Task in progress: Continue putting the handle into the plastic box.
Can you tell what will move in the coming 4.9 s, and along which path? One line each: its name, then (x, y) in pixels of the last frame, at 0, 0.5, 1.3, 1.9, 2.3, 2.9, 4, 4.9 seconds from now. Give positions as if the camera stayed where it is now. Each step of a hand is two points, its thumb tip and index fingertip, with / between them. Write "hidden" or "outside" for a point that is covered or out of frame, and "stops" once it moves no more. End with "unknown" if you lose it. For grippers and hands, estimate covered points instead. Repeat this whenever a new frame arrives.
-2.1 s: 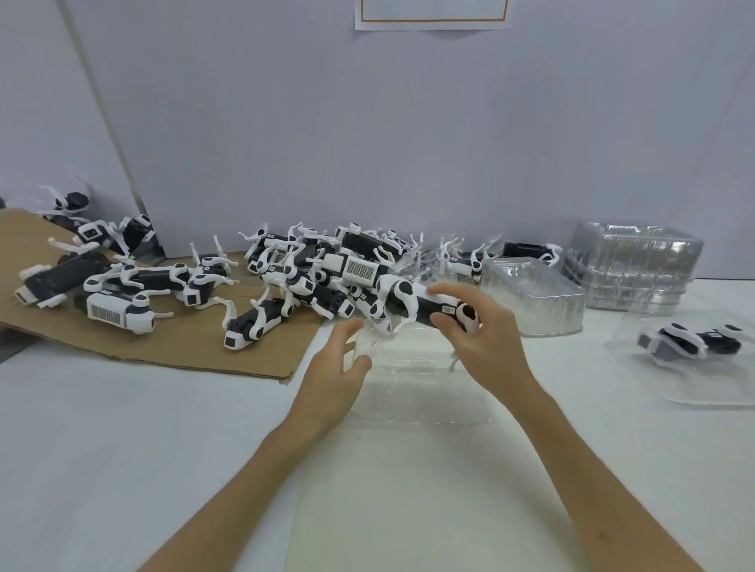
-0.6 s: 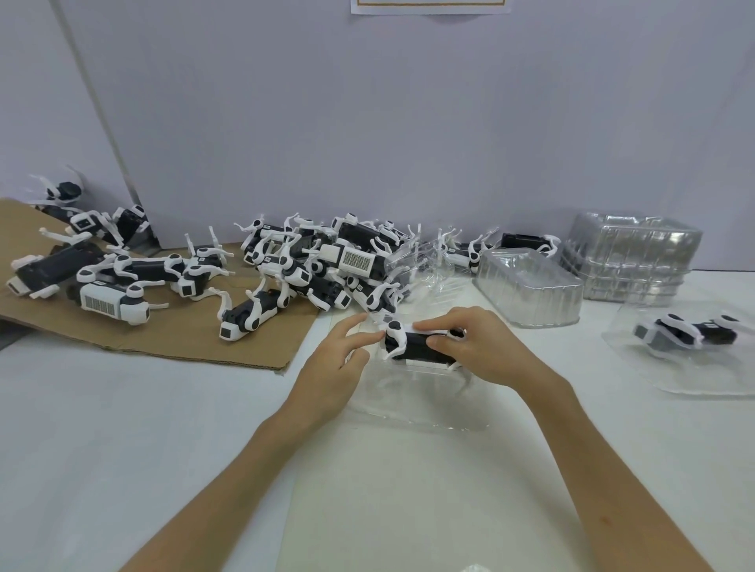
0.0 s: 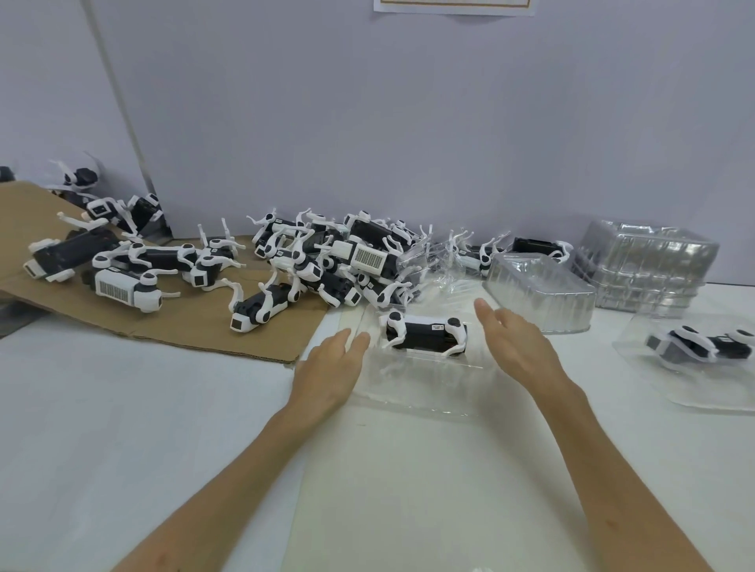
black and white robot dog toy: (425, 335) (397, 307) (394, 304) (393, 305) (395, 303) (390, 310) stops
clear plastic tray: (422, 368) (397, 318) (394, 313) (393, 315) (395, 313) (391, 322) (395, 327) (398, 328)
left hand: (361, 331)/(353, 323) (377, 321)/(336, 297) (376, 318)/(336, 283) (377, 347)/(335, 298) (380, 329)/(369, 319) (379, 322)/(337, 314) (382, 329)/(345, 314) (375, 324)/(324, 306)
right hand: (478, 300)/(480, 328) (437, 310)/(450, 268) (435, 305)/(452, 266) (432, 315)/(451, 263) (437, 309)/(450, 260) (433, 318)/(429, 308) (404, 382)/(379, 340) (400, 377)/(380, 355)

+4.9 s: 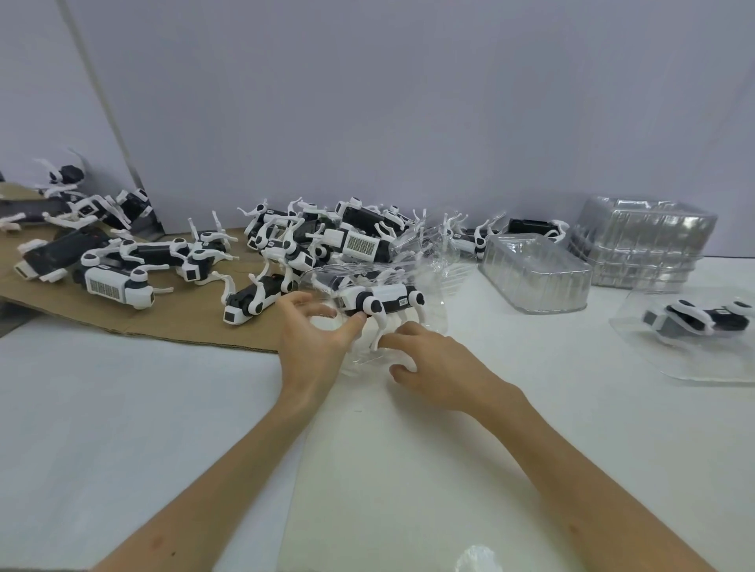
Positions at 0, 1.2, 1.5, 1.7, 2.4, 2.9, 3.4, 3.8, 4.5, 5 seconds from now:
black and white robot dog toy: (382, 300) (386, 301) (383, 305) (384, 327) (524, 323) (595, 320) (685, 318) (702, 317) stops
clear plastic tray: (389, 314) (388, 311) (386, 311) (375, 354) (534, 348) (607, 345) (696, 343) (704, 337) stops
short stack of clear plastic trays: (536, 272) (536, 272) (536, 272) (536, 272) (536, 272) (536, 272) (536, 272) (536, 272) (534, 287) (552, 299)
left hand: (367, 310)/(315, 295) (343, 314)/(328, 296) (331, 306)/(321, 295) (342, 309)/(342, 315) (329, 300)/(351, 310) (333, 301)/(354, 310) (341, 303)/(359, 310) (343, 306)/(361, 311) (355, 319)/(377, 329) (368, 325)/(389, 341)
right hand: (394, 363)/(374, 342) (383, 346)/(384, 339) (382, 356)/(367, 342) (376, 349)/(380, 349) (410, 330)/(407, 304) (482, 305)/(482, 294) (562, 313)/(553, 314) (516, 310)/(535, 259) (506, 293)/(525, 277) (516, 305)/(527, 288)

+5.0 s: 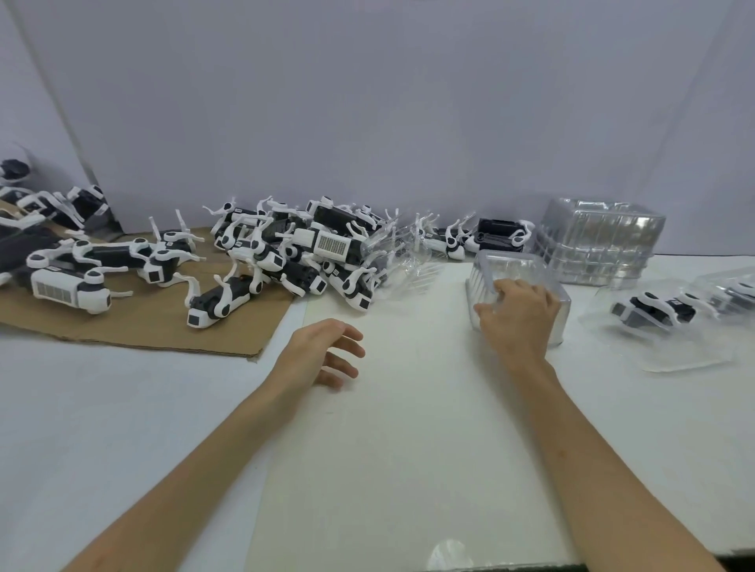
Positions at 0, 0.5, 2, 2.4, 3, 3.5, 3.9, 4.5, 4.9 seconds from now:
black and white robot dog toy: (324, 244) (324, 244) (324, 244) (324, 244) (320, 243) (397, 216) (407, 263) (387, 321) (389, 332)
clear plastic tray: (408, 257) (425, 252) (381, 350) (377, 370) (369, 373) (385, 364) (389, 371) stops
left hand: (339, 325)/(360, 341) (337, 327)/(360, 341) (317, 306)/(317, 313) (335, 328)/(322, 294) (337, 330)/(327, 298) (341, 328)/(330, 298) (330, 320)/(338, 301) (332, 317)/(340, 296) (326, 327)/(353, 314)
right hand: (484, 302)/(495, 286) (389, 338)/(405, 291) (436, 284)/(418, 274) (398, 318)/(389, 315) (336, 264)/(341, 233) (412, 216)/(403, 223) (403, 283)/(411, 261) (400, 325)/(390, 300) (401, 338)/(390, 312)

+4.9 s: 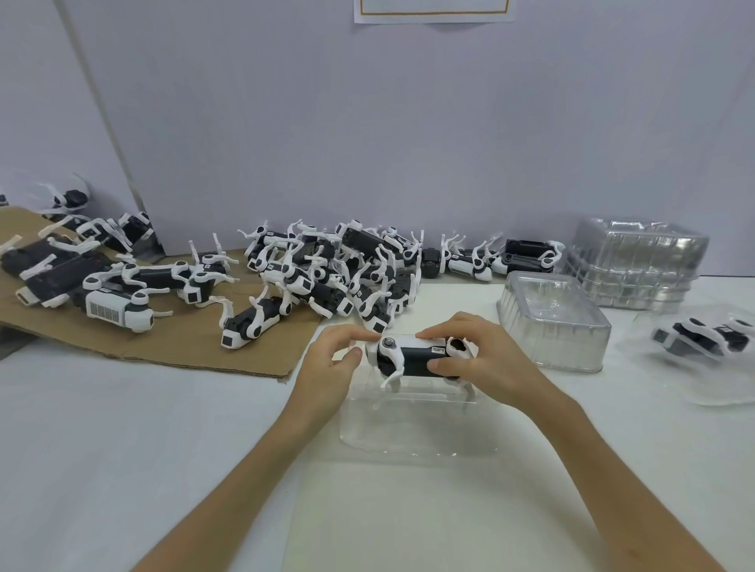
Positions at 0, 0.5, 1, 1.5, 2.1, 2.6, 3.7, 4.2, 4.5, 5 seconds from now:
black and white robot dog toy: (418, 357) (419, 365) (407, 348) (399, 327) (400, 329) (393, 329) (393, 340) (396, 351) (438, 368) (546, 360)
clear plastic tray: (419, 401) (420, 398) (408, 378) (398, 335) (401, 336) (392, 338) (389, 347) (389, 376) (437, 394) (557, 383)
left hand: (354, 351)/(381, 338) (373, 350)/(381, 336) (356, 342)/(347, 324) (377, 336)/(344, 297) (390, 352)/(330, 298) (385, 350)/(328, 303) (376, 355)/(336, 313) (369, 348)/(341, 318) (373, 346)/(373, 332) (397, 382)/(409, 369)
right hand: (430, 363)/(418, 337) (425, 343)/(417, 335) (442, 315)/(442, 334) (434, 320)/(443, 294) (433, 333)/(449, 288) (433, 330)/(447, 293) (422, 350)/(439, 321) (437, 345)/(411, 315) (459, 326)/(460, 344) (456, 372)/(424, 366)

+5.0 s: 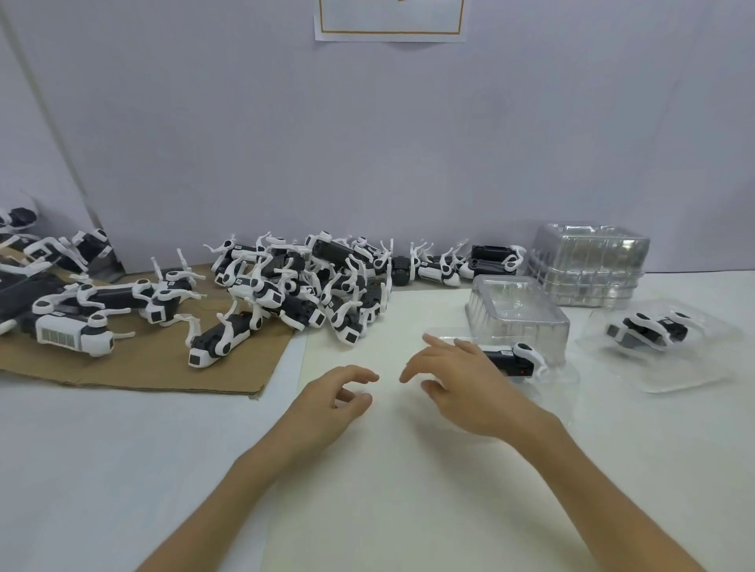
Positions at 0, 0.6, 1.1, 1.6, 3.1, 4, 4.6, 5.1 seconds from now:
black and white robot dog toy: (505, 361) (558, 344) (652, 328) (664, 332) stops
clear plastic tray: (513, 382) (568, 368) (658, 350) stops
short stack of clear plastic trays: (518, 316) (518, 316) (518, 316) (509, 300) (345, 333) (348, 336) (355, 341) (347, 332)
left hand: (370, 391)/(381, 377) (373, 410)/(388, 397) (376, 412)/(389, 400) (376, 415)/(390, 403) (339, 339)/(360, 330) (338, 346)/(360, 328) (348, 354)/(370, 339) (337, 350)/(343, 323)
right hand: (427, 377)/(396, 373) (440, 372)/(444, 342) (556, 328)/(572, 322) (507, 312)/(517, 284) (380, 350)/(379, 341) (385, 358)/(377, 328) (378, 351)/(379, 325) (364, 349)/(372, 315)

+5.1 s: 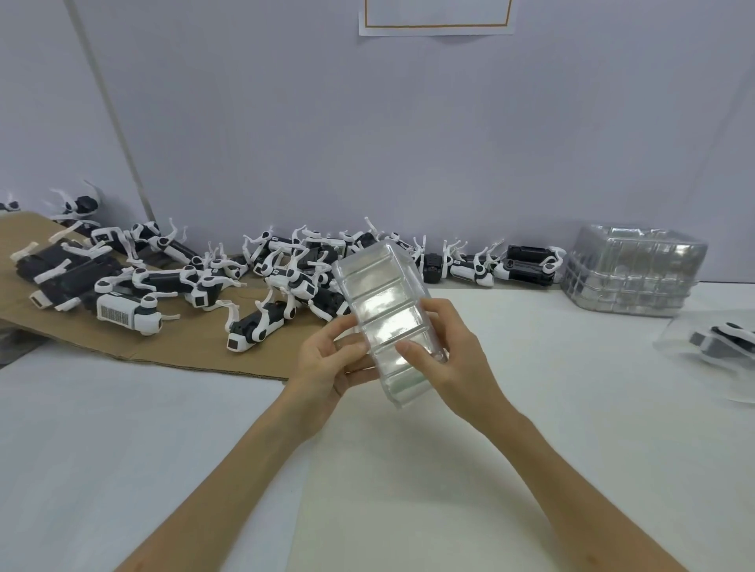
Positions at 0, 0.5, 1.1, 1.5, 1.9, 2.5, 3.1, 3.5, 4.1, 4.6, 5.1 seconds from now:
left hand: (370, 342)/(376, 316) (366, 351)/(392, 326) (367, 329)/(388, 314) (370, 331)/(387, 315) (382, 362)/(384, 331) (386, 362)/(387, 339) (384, 349)/(396, 337) (389, 354)/(404, 340) (386, 350)/(402, 332) (386, 363)/(398, 344) (381, 362)/(397, 348)
right hand: (397, 342)/(406, 309) (396, 344)/(402, 311) (409, 333)/(408, 307) (408, 334)/(406, 306) (382, 377)/(406, 312) (393, 357)/(406, 321) (408, 323)/(409, 321) (412, 326)/(416, 319) (418, 321)/(417, 320) (383, 380)/(407, 312) (400, 364)/(409, 298)

